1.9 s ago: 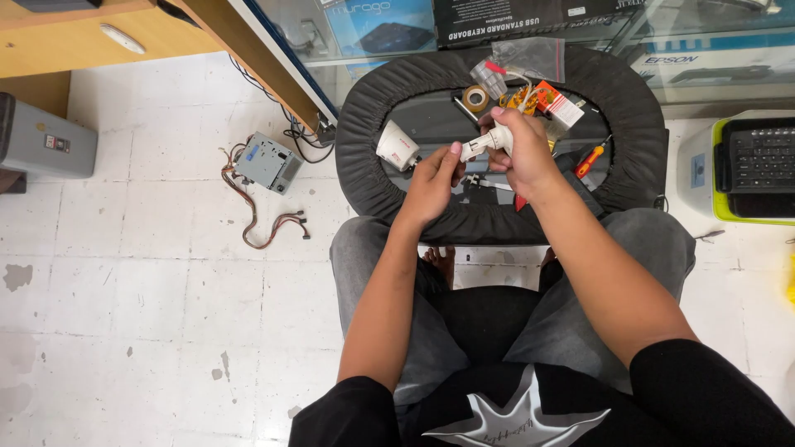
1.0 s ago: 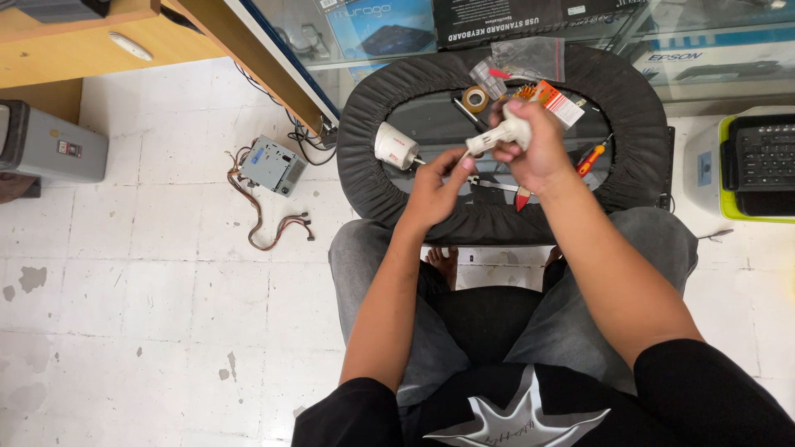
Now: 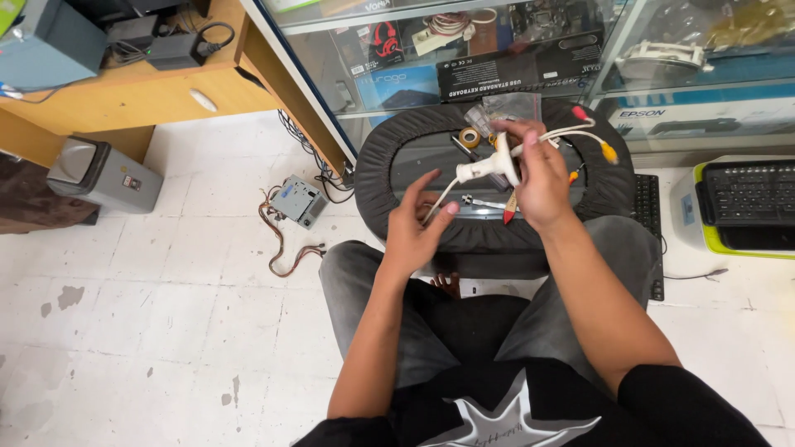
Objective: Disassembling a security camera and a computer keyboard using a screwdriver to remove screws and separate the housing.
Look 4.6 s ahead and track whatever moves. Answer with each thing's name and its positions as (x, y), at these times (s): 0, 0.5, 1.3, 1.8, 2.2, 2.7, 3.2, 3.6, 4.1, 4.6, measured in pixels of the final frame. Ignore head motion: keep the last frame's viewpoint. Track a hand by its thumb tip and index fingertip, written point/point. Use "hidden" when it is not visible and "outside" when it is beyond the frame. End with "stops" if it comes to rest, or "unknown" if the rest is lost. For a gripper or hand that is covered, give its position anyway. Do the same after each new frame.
white security camera with mount and cable: (478, 171) (491, 263) (460, 293) (471, 287) (501, 299) (523, 318) (526, 328) (512, 303) (472, 317) (489, 351)
left hand: (452, 204)/(434, 171) (489, 242)/(511, 241) (440, 261)/(482, 262) (459, 266)/(475, 251) (487, 281)/(488, 265) (513, 310)/(516, 293) (519, 325)/(522, 308) (480, 290)/(496, 254) (465, 297)/(496, 277) (490, 323)/(514, 305)
right hand: (531, 134)/(493, 122) (573, 101)/(531, 135) (591, 51)/(537, 54) (453, 353)/(491, 264) (490, 338)/(529, 279) (521, 354)/(548, 293) (545, 368)/(537, 290) (514, 342)/(535, 274) (519, 321)/(543, 258) (532, 286)/(502, 291)

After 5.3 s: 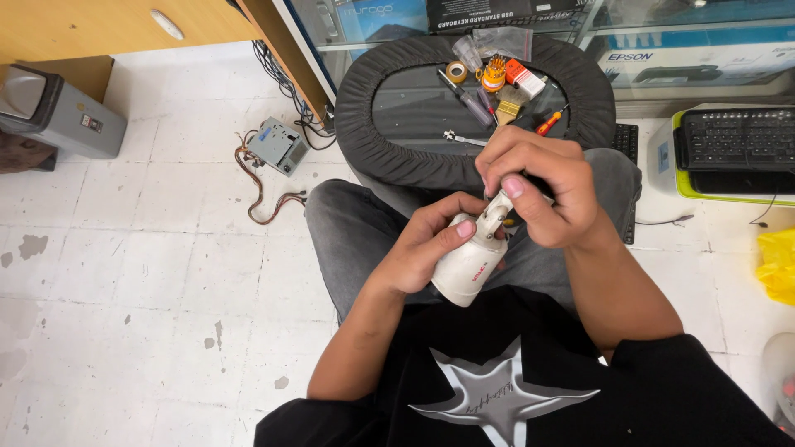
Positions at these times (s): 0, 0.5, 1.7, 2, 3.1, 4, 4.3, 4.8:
white security camera with mount and cable: (476, 252) (414, 201) (399, 98) (397, 96) (392, 102) stops
screwdriver with translucent purple-grey handle: (470, 102) (470, 102) (470, 102) (480, 49) (452, 81) (448, 82) (450, 76) (452, 75)
left hand: (479, 230)/(503, 215) (404, 193)/(411, 183) (382, 80)/(398, 86) (383, 83)/(393, 86) (384, 90)/(386, 94) (379, 85)/(380, 90) (367, 89)/(380, 91) (366, 91)/(379, 88)
right hand: (502, 179)/(487, 196) (571, 56)/(551, 42) (470, 108)/(475, 89) (489, 69)/(491, 55) (460, 87)/(466, 88) (462, 86)/(460, 77) (458, 89)/(460, 65) (458, 89)/(461, 74)

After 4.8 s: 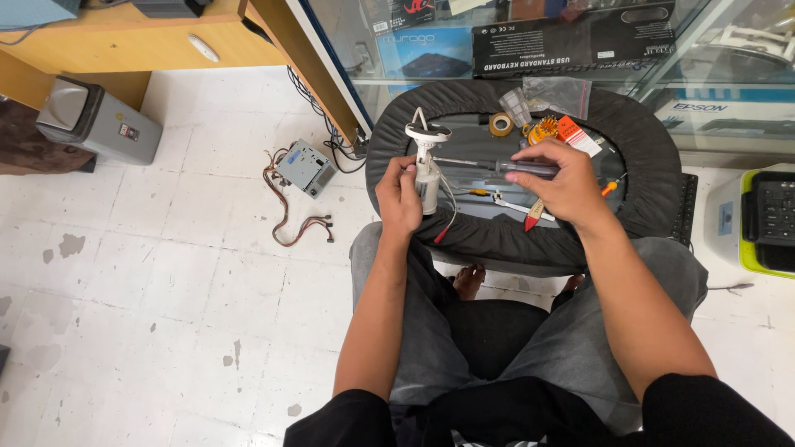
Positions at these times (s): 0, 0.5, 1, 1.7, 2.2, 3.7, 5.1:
white security camera with mount and cable: (426, 174) (426, 173) (427, 175) (472, 184) (458, 182) (421, 183) (417, 185)
screwdriver with translucent purple-grey handle: (503, 166) (500, 166) (499, 168) (518, 135) (501, 143) (486, 183) (483, 190)
left hand: (404, 165)/(419, 160) (413, 166)/(418, 163) (414, 163)/(418, 159) (470, 184)/(463, 165) (453, 172)/(452, 163) (408, 168)/(409, 159) (408, 171)/(409, 170)
right hand: (507, 175)/(512, 159) (508, 172)/(509, 159) (513, 181)/(512, 162) (494, 143)/(501, 163) (487, 159)/(498, 144) (494, 193)/(485, 175) (488, 201)/(486, 182)

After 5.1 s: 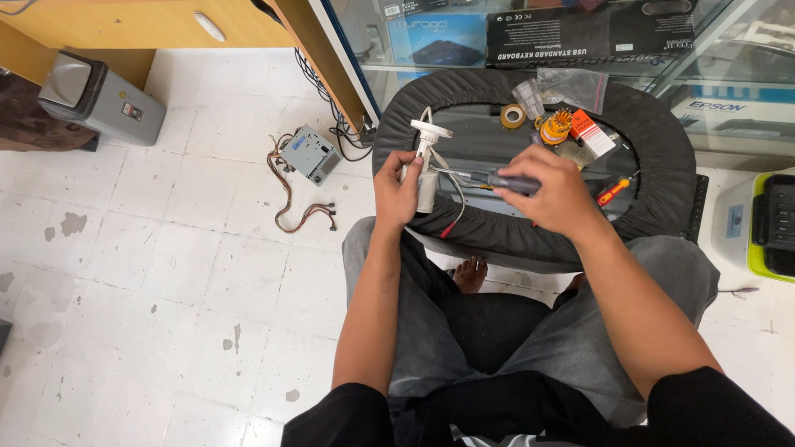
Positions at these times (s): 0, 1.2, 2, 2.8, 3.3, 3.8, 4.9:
white security camera with mount and cable: (426, 174) (419, 173) (424, 169) (417, 183) (421, 180) (432, 176) (495, 213)
screwdriver with translucent purple-grey handle: (494, 180) (475, 185) (485, 184) (476, 212) (467, 196) (486, 188) (512, 145)
left hand: (418, 159)/(419, 158) (409, 158)/(413, 157) (424, 161)/(422, 151) (416, 168)/(416, 166) (420, 166)/(419, 163) (427, 161)/(429, 160) (502, 194)/(506, 207)
right hand: (499, 192)/(498, 172) (485, 199)/(486, 181) (495, 194)/(492, 177) (478, 198)/(477, 213) (479, 208)/(473, 192) (492, 204)/(485, 191) (507, 169)/(515, 148)

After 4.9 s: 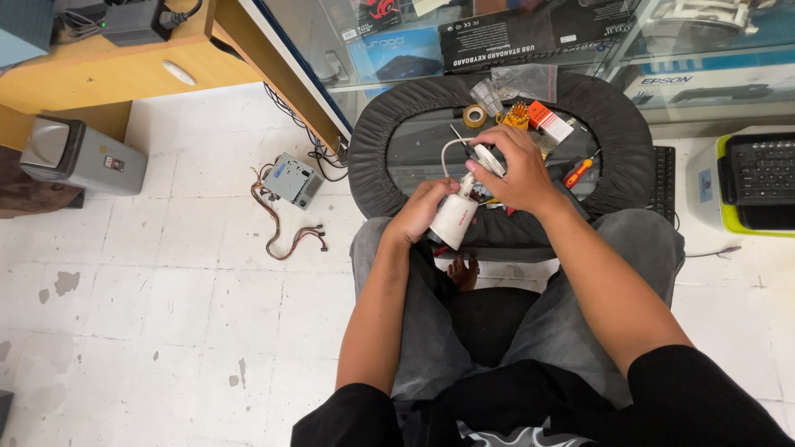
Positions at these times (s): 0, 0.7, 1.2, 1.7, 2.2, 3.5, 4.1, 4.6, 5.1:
white security camera with mount and cable: (462, 206) (467, 187) (461, 196) (457, 180) (448, 164) (450, 159) (388, 154) (378, 156) (382, 162)
screwdriver with translucent purple-grey handle: (462, 135) (462, 135) (462, 135) (462, 135) (462, 135) hidden (475, 156) (499, 109) (486, 151)
left hand: (464, 187)/(471, 198) (476, 215)/(464, 163) (471, 217)/(461, 171) (466, 201)/(438, 153) (437, 169)/(402, 147) (462, 185)/(434, 150) (380, 156)/(386, 148) (358, 164)/(375, 149) (357, 175)/(404, 155)
right hand: (467, 163)/(472, 143) (477, 153)/(477, 140) (480, 152)/(474, 144) (502, 134)/(481, 146) (501, 129)/(481, 143) (505, 129)/(480, 143) (477, 175)/(489, 159) (514, 120)/(526, 105) (508, 153)/(512, 136)

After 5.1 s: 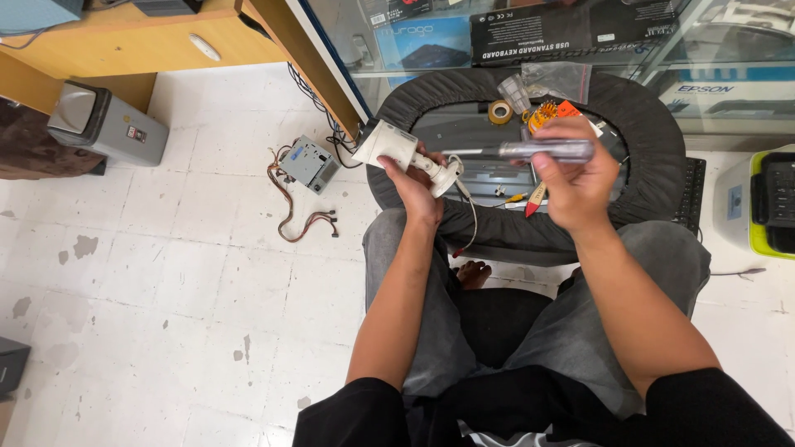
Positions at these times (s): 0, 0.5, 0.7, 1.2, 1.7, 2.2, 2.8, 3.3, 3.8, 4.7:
white security camera with mount and cable: (402, 153) (405, 151) (405, 150) (403, 150) (401, 146) (402, 149) (423, 140) (450, 137) (462, 130) (443, 155)
screwdriver with translucent purple-grey handle: (522, 150) (508, 163) (502, 164) (495, 166) (489, 170) (497, 167) (525, 163) stops
left hand: (376, 164)/(425, 148) (391, 157)/(421, 143) (393, 158)/(414, 142) (393, 156)/(417, 143) (402, 150)/(371, 136) (406, 152)/(370, 134) (410, 146)/(419, 124) (437, 153)/(402, 129) (477, 172)/(446, 140) (463, 166)/(428, 123)
right hand: (535, 154)/(541, 137) (513, 166)/(521, 150) (509, 167)/(517, 153) (501, 171)/(510, 157) (492, 186)/(501, 170) (504, 164)/(543, 180) (462, 185)/(484, 122) (475, 159)/(510, 118) (488, 148)/(529, 108) (467, 172)/(503, 125)

